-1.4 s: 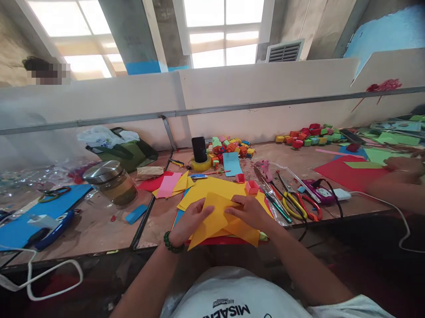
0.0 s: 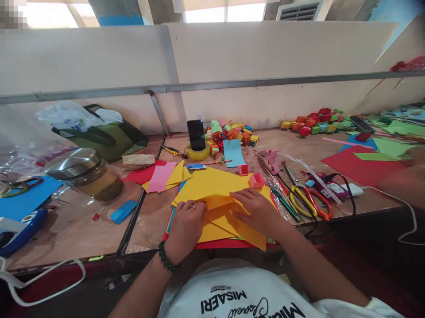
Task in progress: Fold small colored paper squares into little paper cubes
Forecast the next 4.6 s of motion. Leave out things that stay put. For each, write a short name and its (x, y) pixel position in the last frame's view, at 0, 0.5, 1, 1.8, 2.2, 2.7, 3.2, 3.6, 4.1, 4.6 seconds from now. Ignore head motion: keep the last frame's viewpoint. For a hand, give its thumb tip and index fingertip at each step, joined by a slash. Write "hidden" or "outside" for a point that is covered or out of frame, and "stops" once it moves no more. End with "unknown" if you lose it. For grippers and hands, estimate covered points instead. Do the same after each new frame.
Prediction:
yellow paper square: (218, 200) (215, 195) (212, 203) (209, 196) (219, 209) (221, 234) (223, 208) (227, 214) (227, 209) (225, 207)
left hand: (202, 207)/(205, 210) (203, 202)/(206, 185) (206, 221)/(207, 210) (191, 210)/(191, 198) (202, 226)/(209, 220) (218, 224)/(222, 209) (204, 209)/(200, 190) (213, 237)/(213, 215) (208, 212)/(204, 222) (207, 210)/(204, 216)
right hand: (236, 206)/(229, 194) (236, 199)/(224, 184) (233, 214)/(222, 211) (242, 210)/(236, 207) (238, 205)/(231, 209) (239, 212)/(223, 209) (251, 215)/(239, 218) (253, 214)/(242, 216) (243, 212)/(248, 219) (235, 214)/(243, 202)

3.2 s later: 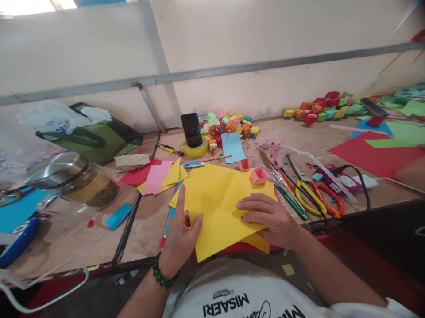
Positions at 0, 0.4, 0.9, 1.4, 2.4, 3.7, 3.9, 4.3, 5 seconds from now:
yellow paper square: (220, 215) (226, 219) (226, 214) (224, 211) (225, 216) (225, 224) (225, 223) (225, 223) (228, 207)
left hand: (201, 213)/(196, 192) (213, 242)/(212, 217) (207, 214)/(203, 225) (206, 211)/(203, 218) (214, 208)/(200, 219) (217, 208)/(214, 214) (217, 207)/(214, 214) (217, 207)/(215, 215) (218, 199)/(225, 198)
right hand: (252, 218)/(240, 222) (255, 213)/(244, 216) (245, 213)/(250, 220) (236, 215)/(244, 202) (241, 210)/(250, 216) (238, 219)/(251, 226) (238, 217)/(251, 225) (238, 216)/(253, 224) (231, 193)/(224, 182)

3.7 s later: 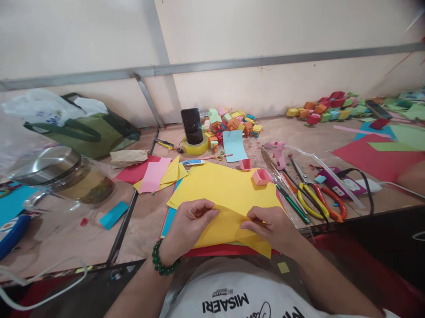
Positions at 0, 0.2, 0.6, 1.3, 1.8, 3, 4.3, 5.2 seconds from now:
yellow paper square: (226, 227) (226, 227) (226, 226) (229, 208) (231, 211) (227, 217) (228, 212) (233, 212)
left hand: (219, 211)/(215, 216) (219, 210)/(215, 217) (219, 209)/(216, 217) (218, 200)/(226, 199) (219, 222)/(223, 225) (217, 229)/(224, 225) (185, 235)/(204, 225) (185, 234)/(202, 223)
right hand: (240, 222)/(252, 229) (240, 221)/(253, 228) (240, 219)/(254, 227) (231, 194)/(225, 182) (234, 196)/(225, 182) (235, 228)/(235, 232) (267, 232)/(254, 234) (284, 234)/(268, 233)

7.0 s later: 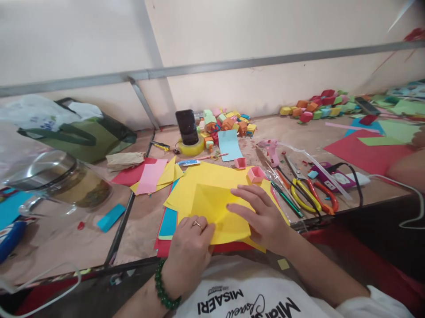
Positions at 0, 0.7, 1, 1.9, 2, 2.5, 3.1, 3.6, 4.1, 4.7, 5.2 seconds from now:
yellow paper square: (218, 214) (226, 217) (228, 213) (223, 212) (223, 213) (225, 218) (223, 216) (223, 216) (222, 210) stops
left hand: (202, 235)/(212, 233) (197, 229)/(212, 233) (203, 218)/(199, 229) (204, 217)/(200, 219) (205, 215)/(198, 202) (205, 210)/(198, 222) (202, 211)/(200, 219) (201, 209)/(195, 220) (203, 201)/(202, 203) (199, 213)/(220, 221) (197, 218)/(216, 229)
right hand: (245, 213)/(230, 211) (260, 229)/(247, 223) (252, 209)/(252, 211) (237, 209)/(246, 203) (238, 210)/(251, 207) (241, 208)/(247, 201) (247, 200)/(251, 193) (245, 197)/(251, 196) (242, 199)/(240, 195) (237, 214)/(225, 221) (230, 232)/(234, 235)

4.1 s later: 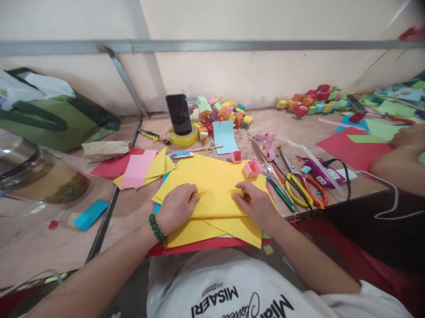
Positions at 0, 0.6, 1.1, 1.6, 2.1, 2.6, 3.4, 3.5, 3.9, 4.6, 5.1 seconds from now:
yellow paper square: (216, 205) (216, 207) (215, 208) (223, 207) (219, 208) (217, 208) (219, 203) (221, 215) (216, 220) (218, 206) (220, 205)
left hand: (196, 196)/(195, 198) (192, 209)/(214, 216) (189, 214)/(210, 224) (203, 224)/(210, 226) (177, 233)/(200, 223) (181, 234)/(200, 223) (196, 215)/(199, 195) (206, 233)/(218, 218) (191, 230)/(207, 227) (195, 207)/(187, 218) (196, 210)/(192, 217)
right hand: (237, 194)/(235, 190) (233, 210)/(219, 216) (224, 228)/(227, 230) (243, 225)/(244, 230) (260, 222)/(254, 230) (224, 229)/(223, 231) (254, 215)/(241, 214) (249, 215)/(239, 208) (243, 217)/(234, 223) (239, 203)/(238, 190) (232, 205)/(236, 190)

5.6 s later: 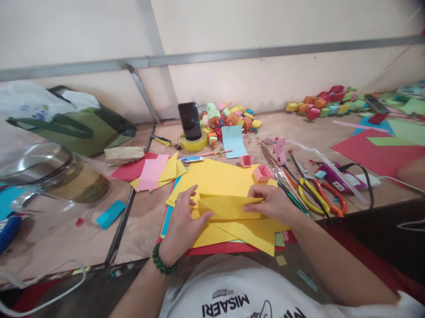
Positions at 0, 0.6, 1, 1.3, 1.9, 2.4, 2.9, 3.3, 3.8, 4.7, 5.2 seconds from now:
yellow paper square: (228, 208) (229, 214) (230, 212) (229, 214) (233, 215) (231, 215) (228, 211) (230, 212) (228, 213) (231, 213) (233, 215)
left hand: (208, 209)/(201, 193) (208, 205)/(206, 206) (206, 206)/(201, 207) (205, 208)/(198, 206) (205, 209)/(195, 206) (203, 205)/(199, 210) (209, 203)/(214, 207) (206, 219)/(225, 223) (205, 221)/(222, 229) (197, 236)/(214, 230) (193, 238)/(212, 229)
right hand: (243, 207)/(254, 206) (248, 203)/(251, 204) (253, 199)/(255, 203) (254, 200)/(255, 203) (255, 202)/(258, 204) (250, 199)/(257, 206) (247, 201)/(251, 209) (246, 212)/(234, 218) (233, 232)/(233, 236) (258, 230)/(254, 235) (261, 222)/(253, 234)

